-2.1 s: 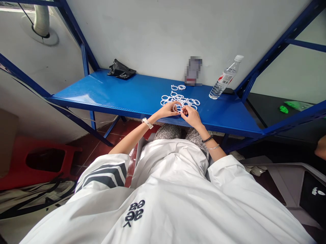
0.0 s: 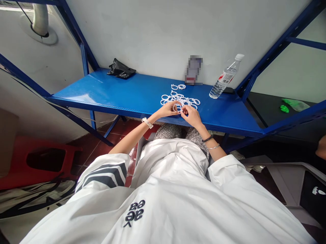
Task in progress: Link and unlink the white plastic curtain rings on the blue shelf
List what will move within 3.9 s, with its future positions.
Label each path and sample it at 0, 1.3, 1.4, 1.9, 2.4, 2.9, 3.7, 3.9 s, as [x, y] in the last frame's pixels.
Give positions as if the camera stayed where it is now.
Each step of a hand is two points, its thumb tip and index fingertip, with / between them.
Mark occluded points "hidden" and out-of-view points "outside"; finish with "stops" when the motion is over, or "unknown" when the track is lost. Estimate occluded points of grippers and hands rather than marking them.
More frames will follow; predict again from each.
white plastic curtain ring: [177, 107] [177, 107] [177, 107] [178, 107] [177, 107] [183, 89] [184, 91] [184, 91]
left hand: [182, 113]/[182, 106] [183, 113]/[182, 106] [183, 113]/[182, 106] [183, 114]/[182, 106] [183, 111]/[182, 105] [187, 92]/[186, 89] [187, 93]/[186, 92] [187, 93]/[186, 92]
right hand: [181, 112]/[182, 113] [181, 111]/[183, 114] [181, 111]/[183, 114] [181, 111]/[182, 113] [181, 110]/[181, 111] [186, 91]/[186, 95] stops

